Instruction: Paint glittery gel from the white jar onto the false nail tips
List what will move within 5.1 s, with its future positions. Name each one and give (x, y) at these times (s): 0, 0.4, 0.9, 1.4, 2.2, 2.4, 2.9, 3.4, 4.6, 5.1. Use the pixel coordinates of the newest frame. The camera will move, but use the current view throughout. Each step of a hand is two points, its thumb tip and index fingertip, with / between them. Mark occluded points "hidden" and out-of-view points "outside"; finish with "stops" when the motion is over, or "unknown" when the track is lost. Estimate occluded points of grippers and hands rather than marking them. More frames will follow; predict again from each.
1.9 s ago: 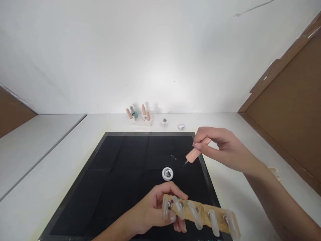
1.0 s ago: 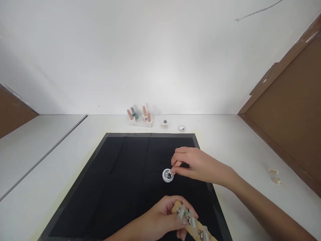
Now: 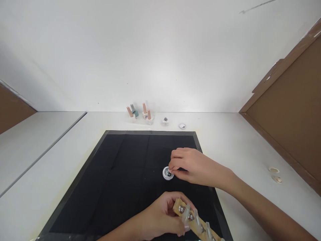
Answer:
wooden nail tip display stand: (199, 226) (197, 226) (198, 227) (197, 227) (198, 226) (198, 226) (198, 227) (198, 228) (198, 228) (195, 219)
peach-handled nail polish brush: (172, 169) (172, 169) (172, 170) (173, 168) (172, 170) (172, 171) (173, 169) (173, 167) (176, 161) (189, 161)
clear false nail tip: (198, 224) (197, 221) (198, 222) (197, 223) (198, 220) (198, 220) (198, 221) (198, 222) (196, 220) (184, 204)
left hand: (197, 232)/(195, 215) (196, 233)/(194, 214) (196, 234)/(194, 214) (196, 231)/(195, 215) (195, 229)/(195, 214) (196, 229)/(195, 213) (197, 229)/(195, 214) (196, 230)/(195, 216) (195, 228)/(194, 215) (182, 204)/(186, 201)
right hand: (174, 170)/(174, 174) (176, 171)/(175, 178) (177, 169)/(173, 175) (177, 167)/(173, 174) (180, 169)/(173, 176) (181, 171)/(172, 178) (181, 169)/(175, 177) (178, 166)/(173, 173) (178, 157)/(177, 160) (191, 153)/(191, 154)

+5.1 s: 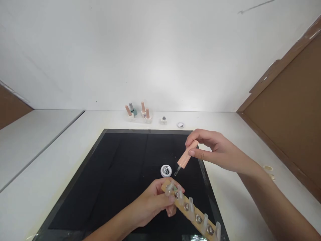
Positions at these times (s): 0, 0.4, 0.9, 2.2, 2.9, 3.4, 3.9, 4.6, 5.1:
wooden nail tip display stand: (191, 212) (187, 212) (187, 213) (185, 226) (188, 226) (188, 225) (184, 216) (181, 208) (182, 211)
peach-handled nail polish brush: (186, 157) (187, 166) (186, 167) (176, 158) (171, 162) (173, 160) (183, 151) (188, 168) (186, 165)
clear false nail tip: (181, 197) (175, 186) (174, 186) (185, 213) (188, 217) (187, 214) (177, 198) (175, 184) (176, 186)
left hand: (179, 197)/(183, 195) (171, 188)/(178, 192) (171, 187)/(179, 192) (182, 216)/(189, 218) (186, 222)/(191, 220) (186, 220)/(191, 217) (176, 199)/(183, 201) (168, 184)/(174, 187) (168, 187)/(174, 187)
right hand: (188, 149)/(187, 150) (193, 162)/(192, 161) (194, 163)/(197, 170) (178, 157)/(175, 160) (173, 161)/(171, 164) (174, 158)/(172, 162) (183, 144)/(180, 141) (179, 161)/(192, 167) (177, 161)/(188, 165)

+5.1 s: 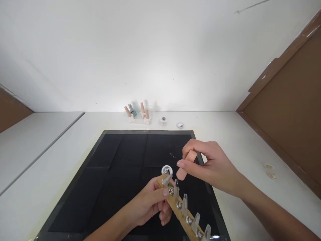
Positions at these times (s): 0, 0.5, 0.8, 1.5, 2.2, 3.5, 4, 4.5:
peach-handled nail polish brush: (185, 167) (184, 172) (184, 168) (185, 175) (186, 173) (181, 170) (180, 170) (184, 168)
left hand: (168, 189)/(175, 189) (169, 189)/(174, 191) (170, 191)/(176, 191) (170, 189)/(175, 192) (170, 189)/(175, 191) (171, 191)/(177, 196) stops
right hand: (176, 163)/(188, 167) (174, 168)/(189, 171) (174, 162)/(188, 167) (175, 169)/(188, 173) (175, 167)/(188, 171) (170, 164)/(181, 165) (168, 164)/(179, 165) (175, 161)/(185, 163)

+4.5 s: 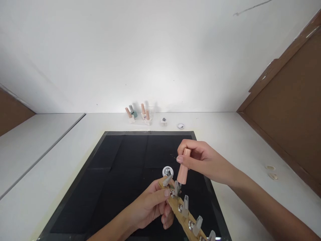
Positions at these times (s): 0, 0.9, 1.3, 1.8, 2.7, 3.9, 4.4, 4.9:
wooden nail tip display stand: (183, 216) (183, 200) (183, 198) (182, 196) (180, 198) (182, 202) stops
peach-handled nail polish brush: (184, 168) (188, 163) (185, 167) (186, 169) (185, 173) (184, 167) (185, 166) (191, 159)
clear false nail tip: (177, 189) (175, 183) (175, 180) (174, 180) (171, 178) (174, 183) (178, 180) (176, 180)
left hand: (171, 190)/(175, 196) (170, 188)/(174, 187) (171, 187)/(171, 185) (168, 183)/(173, 181) (168, 177)/(172, 184) (169, 180)/(174, 186) stops
right hand: (175, 161)/(185, 163) (185, 158)/(191, 164) (182, 164)/(189, 169) (183, 167)/(191, 173) (180, 172)/(190, 179) (182, 163)/(187, 171) (183, 164)/(189, 170) (191, 156)/(183, 164)

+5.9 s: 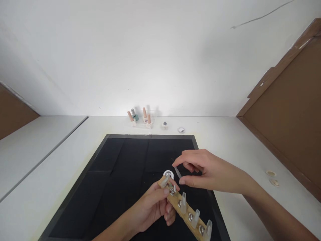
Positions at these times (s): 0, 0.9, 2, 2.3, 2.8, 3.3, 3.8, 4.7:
wooden nail tip display stand: (183, 210) (183, 198) (184, 196) (185, 197) (185, 199) (194, 222) (196, 224) (191, 216)
peach-handled nail polish brush: (193, 165) hidden hidden hidden hidden (193, 157) (174, 167) (177, 163)
clear false nail tip: (178, 173) (175, 182) (178, 186) (179, 187) (178, 188) (189, 208) (192, 211) (187, 205)
left hand: (171, 187)/(177, 190) (171, 183)/(175, 187) (174, 191)/(177, 188) (174, 192)/(178, 189) (173, 190)/(178, 188) (183, 210)/(185, 206) (186, 213)/(188, 209) (180, 203)/(183, 201)
right hand: (180, 181)/(174, 172) (179, 187)/(174, 184) (185, 189)/(184, 190) (185, 190)/(183, 190) (185, 193)/(179, 186) (193, 154)/(183, 155) (175, 167)/(172, 170) (179, 161)/(171, 160)

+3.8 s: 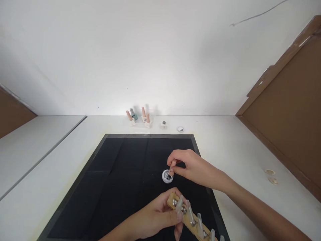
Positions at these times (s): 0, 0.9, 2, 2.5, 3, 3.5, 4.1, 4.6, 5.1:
wooden nail tip display stand: (194, 225) (189, 217) (184, 210) (185, 213) stops
peach-handled nail polish brush: (173, 167) (175, 163) (186, 169) (186, 171) (185, 173) (185, 170) (186, 180) (187, 179) (186, 175)
clear false nail tip: (190, 212) (186, 205) (179, 192) (181, 195) stops
left hand: (184, 214)/(186, 209) (179, 204)/(181, 202) (175, 195)/(177, 194) (176, 197)/(178, 196) (176, 197)/(177, 196) (176, 197)/(178, 196) (174, 196)/(178, 195) (175, 197)/(177, 196) (177, 198)/(179, 197)
right hand: (173, 167)/(170, 170) (177, 161)/(169, 160) (190, 168)/(182, 169) (188, 169)/(180, 169) (189, 171)/(182, 174) (188, 168)/(181, 172) (189, 176)/(183, 180) (189, 175)/(185, 179) (188, 170)/(185, 178)

